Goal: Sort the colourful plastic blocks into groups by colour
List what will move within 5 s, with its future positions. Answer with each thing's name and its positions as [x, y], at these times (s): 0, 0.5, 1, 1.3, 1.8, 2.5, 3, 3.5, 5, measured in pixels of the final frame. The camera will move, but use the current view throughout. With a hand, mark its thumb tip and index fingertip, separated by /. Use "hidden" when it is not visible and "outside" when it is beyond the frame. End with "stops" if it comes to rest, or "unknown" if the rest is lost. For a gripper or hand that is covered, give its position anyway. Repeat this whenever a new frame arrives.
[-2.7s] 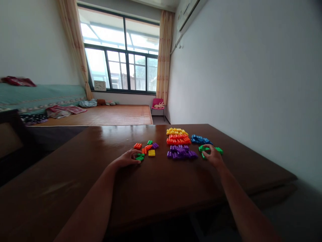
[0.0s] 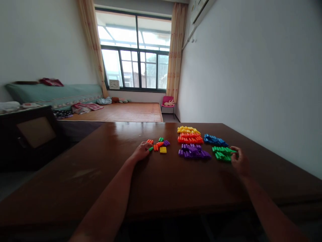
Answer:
green plastic block: [161, 140] [161, 140] [159, 139] [175, 134] [231, 153] hidden hidden hidden hidden
green plastic block: [150, 149] [150, 149] [150, 149] [150, 149] [150, 149] [150, 149] [156, 147] [166, 150] hidden
left hand: [149, 152]/[152, 147] [145, 149]/[149, 147] [146, 148]/[149, 147] [145, 148]/[148, 147] [146, 147]/[148, 147] [148, 146]/[150, 144] [156, 151]/[156, 149] [159, 151]/[160, 151] [152, 151]/[155, 150]
right hand: [230, 154]/[228, 147] [163, 141]/[159, 137] [159, 139]/[157, 138] [178, 136]/[179, 132] [229, 152]/[232, 152] [202, 149]/[199, 145] [158, 155]/[156, 148] [168, 155]/[165, 147] [167, 146]/[162, 142]

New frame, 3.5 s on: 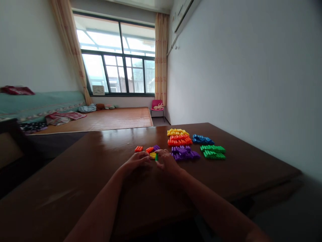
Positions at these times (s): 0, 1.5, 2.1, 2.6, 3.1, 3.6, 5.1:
purple plastic block: [156, 148] [156, 150] [188, 144] [213, 144] [192, 152] hidden hidden
left hand: [150, 158]/[150, 158] [143, 158]/[146, 157] [140, 158]/[144, 155] [140, 157]/[143, 154] [140, 158]/[144, 155] [133, 156]/[138, 156] [133, 156]/[138, 156]
right hand: [159, 161]/[155, 153] [158, 151]/[153, 147] [189, 145]/[190, 143] [216, 144]/[218, 144] [192, 148]/[196, 150] [154, 151]/[153, 149] [154, 152]/[151, 150]

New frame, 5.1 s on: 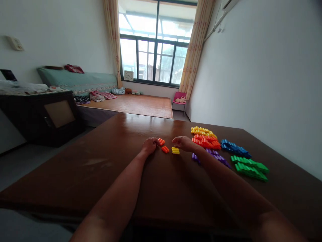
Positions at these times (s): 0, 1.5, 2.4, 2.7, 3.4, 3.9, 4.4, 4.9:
yellow plastic block: [176, 151] [176, 151] [176, 151] [176, 154] [211, 130] [211, 132] hidden hidden
right hand: [176, 145]/[173, 143] [163, 143]/[159, 141] [187, 140]/[185, 137] [175, 156]/[172, 149] [206, 131]/[212, 129] [205, 129]/[205, 128] [181, 175]/[178, 173] [185, 173]/[180, 172]

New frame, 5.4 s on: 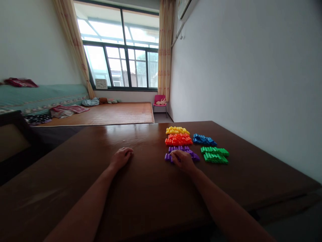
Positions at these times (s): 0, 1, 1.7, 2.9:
bunch of green blocks: [215, 155] [215, 155] [179, 152] [149, 151]
bunch of purple blocks: [182, 155] [182, 155] [169, 157] [140, 153]
bunch of orange blocks: [179, 140] [179, 140] [179, 140] [164, 139]
left hand: [131, 153]/[133, 152] [149, 155]/[148, 148] [166, 171]/[169, 152] [139, 157]/[144, 147]
right hand: [173, 156]/[171, 157] [215, 138]/[212, 138] [180, 148]/[181, 146] [171, 138]/[170, 137]

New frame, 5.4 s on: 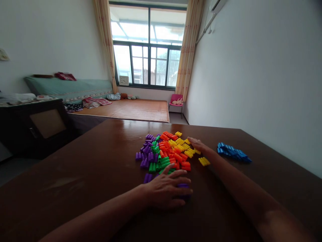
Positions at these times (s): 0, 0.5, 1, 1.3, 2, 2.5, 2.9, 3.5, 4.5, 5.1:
bunch of blue blocks: [233, 153] [228, 150] [205, 149] [192, 148] hidden hidden hidden hidden hidden hidden
pile of mixed colourful blocks: hidden hidden hidden hidden [164, 158] [160, 161] [162, 158] [158, 158] [159, 160] [152, 164]
left hand: [183, 200]/[193, 191] [163, 159]/[166, 153] [151, 148]/[152, 144] [151, 155]/[151, 142] [154, 166]/[154, 143] [138, 153]/[139, 136] [143, 146]/[143, 140] [143, 146]/[145, 141] [146, 151]/[144, 140] [128, 140]/[129, 134]
right hand: [188, 139]/[186, 138] [229, 136]/[228, 136] unknown

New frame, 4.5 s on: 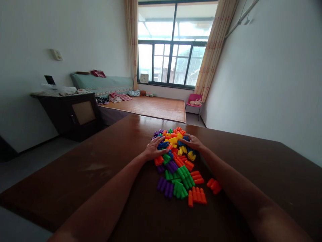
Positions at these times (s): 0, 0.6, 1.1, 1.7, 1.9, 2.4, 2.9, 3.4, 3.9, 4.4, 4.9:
pile of mixed colourful blocks: [178, 161] [172, 164] [173, 161] [159, 152] [159, 153] [158, 152] [159, 151] [168, 159] [179, 159] [179, 154] [175, 153]
left hand: [167, 150]/[165, 138] [149, 136]/[150, 131] [151, 135]/[153, 134] [151, 135]/[154, 135] [147, 133]/[151, 134] [150, 120]/[149, 122] [165, 124]/[162, 123] [184, 133]/[181, 134] [168, 238]/[189, 219] [180, 152]/[183, 149] [161, 143]/[161, 141]
right hand: [181, 140]/[183, 135] [161, 135]/[160, 129] [206, 210]/[203, 173] [163, 150]/[163, 142] [175, 140]/[173, 137] [203, 146]/[199, 148] [200, 148]/[196, 148] [204, 147]/[201, 146] [207, 146]/[204, 145] [210, 146]/[206, 145] [206, 147]/[202, 145]

